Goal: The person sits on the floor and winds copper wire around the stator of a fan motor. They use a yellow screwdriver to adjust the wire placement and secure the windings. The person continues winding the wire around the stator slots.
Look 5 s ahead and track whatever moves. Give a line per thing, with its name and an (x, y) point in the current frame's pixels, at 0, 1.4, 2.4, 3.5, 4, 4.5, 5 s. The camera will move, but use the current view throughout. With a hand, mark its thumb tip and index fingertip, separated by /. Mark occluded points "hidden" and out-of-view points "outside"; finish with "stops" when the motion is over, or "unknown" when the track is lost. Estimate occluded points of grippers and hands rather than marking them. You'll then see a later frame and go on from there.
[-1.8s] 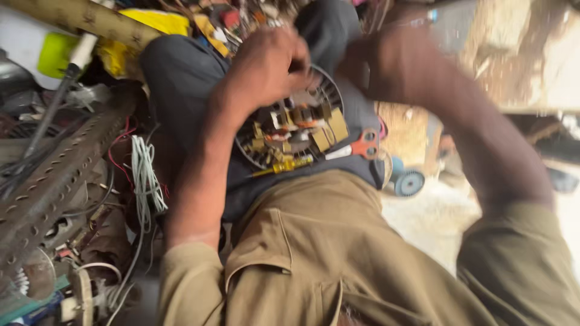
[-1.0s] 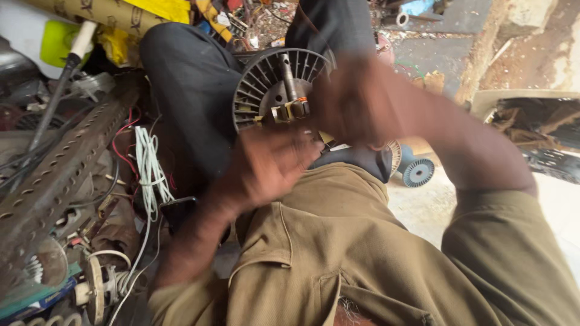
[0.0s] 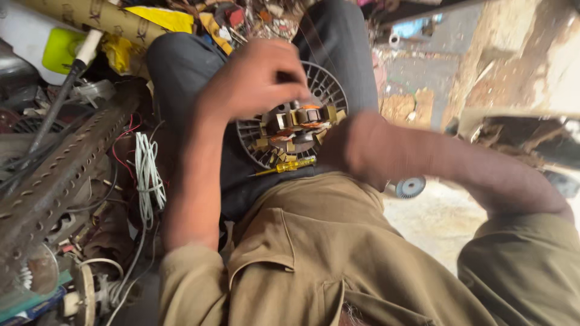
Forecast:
thin copper wire: (313, 68) (326, 2) hidden (299, 74) (310, 65) hidden hidden
left hand: (320, 83)/(314, 75) (286, 126)/(281, 123) (307, 152)/(309, 143) (316, 107)/(302, 96) (326, 67)/(323, 60) (328, 66)/(316, 53) (340, 61)/(323, 57)
right hand: (343, 159)/(340, 152) (311, 77)/(304, 70) (337, 116)/(315, 108) (365, 171)/(349, 157) (359, 147)/(360, 143) (357, 107)/(335, 96) (359, 41)/(358, 31)

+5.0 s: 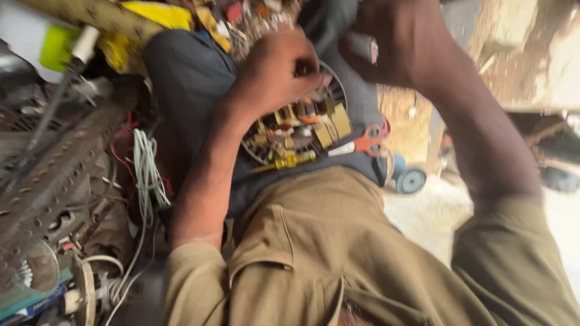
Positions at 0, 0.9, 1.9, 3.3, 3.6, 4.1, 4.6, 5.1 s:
thin copper wire: hidden hidden hidden (312, 22) (308, 37) (303, 62) (298, 87) (296, 95)
left hand: (329, 76)/(313, 71) (289, 135)/(274, 132) (331, 75)/(320, 64) (284, 132)/(269, 142) (324, 82)/(313, 67) (330, 76)/(318, 64) (291, 103)/(282, 103) (291, 143)/(275, 150)
right hand: (348, 56)/(348, 46) (310, 106)/(311, 101) (340, 147)/(335, 139) (309, 100)/(314, 94) (347, 104)/(328, 101) (338, 54)/(340, 51) (313, 60)/(308, 50) (308, 93)/(301, 85)

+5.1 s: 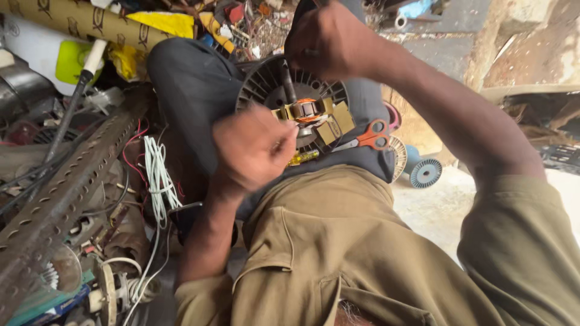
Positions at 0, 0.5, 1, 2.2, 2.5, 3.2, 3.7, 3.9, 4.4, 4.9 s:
yellow screwdriver: (299, 158) (299, 158) (299, 158) (299, 158) (299, 158) (275, 174) (299, 154) (299, 155) (303, 156) (306, 152)
fan motor stator: (302, 112) (302, 112) (302, 112) (302, 112) (302, 112) (302, 99) (300, 101) (301, 101) stops
thin copper wire: (294, 91) (298, 23) hidden hidden (300, 70) (270, 32) (270, 32) (270, 32) hidden hidden
left hand: (293, 140)/(278, 148) (298, 148)/(296, 143) (306, 131)/(312, 120) (302, 115)/(294, 112) (277, 132)/(269, 132) (284, 153)/(274, 150) (309, 141)/(302, 146) (311, 142)/(303, 147) (316, 145)/(308, 149) (314, 138)/(308, 138)
right hand: (307, 87)/(299, 80) (316, 102)/(312, 96) (342, 158)/(338, 151) (344, 125)/(329, 120) (300, 40)/(302, 39) (308, 119)/(293, 85) (306, 118)/(297, 85) (305, 119)/(296, 87) (304, 120)/(297, 88) (301, 117)/(293, 88)

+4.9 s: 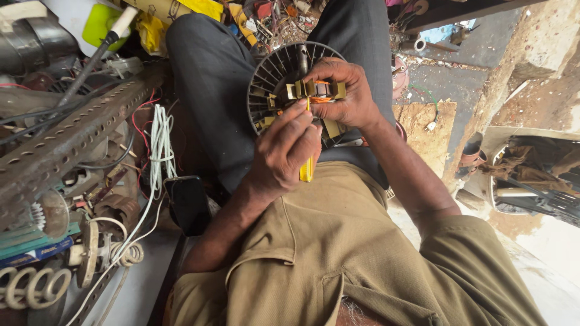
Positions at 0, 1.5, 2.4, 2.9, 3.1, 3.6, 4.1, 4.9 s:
yellow screwdriver: (307, 141) (313, 166) (312, 133) stops
fan motor stator: (314, 92) (322, 108) (310, 90) stops
left hand: (317, 133)/(312, 132) (293, 162)/(293, 160) (300, 140)/(297, 135) (311, 120)/(305, 113) (298, 100)/(287, 99) (296, 139)/(293, 135) (312, 146)/(309, 138) (340, 65)/(330, 60)
right hand: (308, 113)/(306, 84) (326, 110)/(311, 96) (330, 86)/(322, 75) (343, 127)/(352, 123) (326, 70)/(323, 65) (321, 92)/(319, 74) (330, 112)/(330, 107) (360, 64)/(367, 58)

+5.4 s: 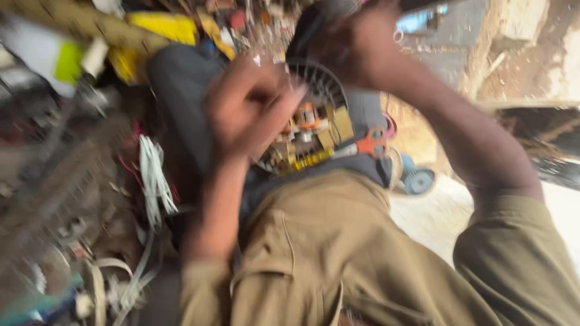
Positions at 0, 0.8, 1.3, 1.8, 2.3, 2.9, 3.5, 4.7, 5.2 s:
left hand: (294, 99)/(282, 94) (316, 89)/(309, 80) (320, 84)/(308, 72) (319, 79)/(306, 68) (302, 80)/(290, 84) (319, 73)/(306, 60) (334, 70)/(318, 59) (331, 70)/(320, 55) (335, 110)/(327, 70)
right hand: (324, 64)/(321, 60) (335, 150)/(332, 144) (339, 102)/(328, 103) (345, 56)/(357, 52) (320, 66)/(320, 59) (335, 65)/(335, 62) (353, 62)/(338, 54) (355, 122)/(343, 119) (374, 56)/(363, 38)

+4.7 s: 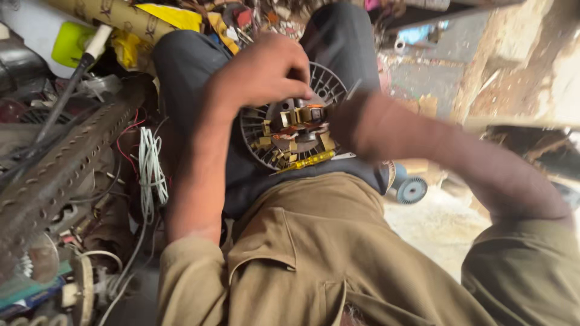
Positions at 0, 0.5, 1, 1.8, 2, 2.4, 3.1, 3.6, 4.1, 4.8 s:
thin copper wire: hidden hidden (332, 17) hidden hidden hidden (300, 77) (311, 77) (303, 82) (292, 88)
left hand: (334, 90)/(324, 75) (334, 127)/(331, 91) (299, 112)/(289, 108) (332, 100)/(327, 83) (316, 137)/(314, 127) (332, 83)/(325, 71) (318, 120)/(313, 113) (330, 73)/(323, 67) (333, 79)/(328, 68) (322, 121)/(316, 114)
right hand: (351, 139)/(340, 135) (374, 82)/(366, 65) (320, 77)/(320, 71) (371, 103)/(352, 94) (347, 152)/(343, 142) (354, 117)/(333, 108) (355, 169)/(344, 162) (350, 158)/(352, 152) (361, 121)/(347, 116) (355, 165)/(341, 149)

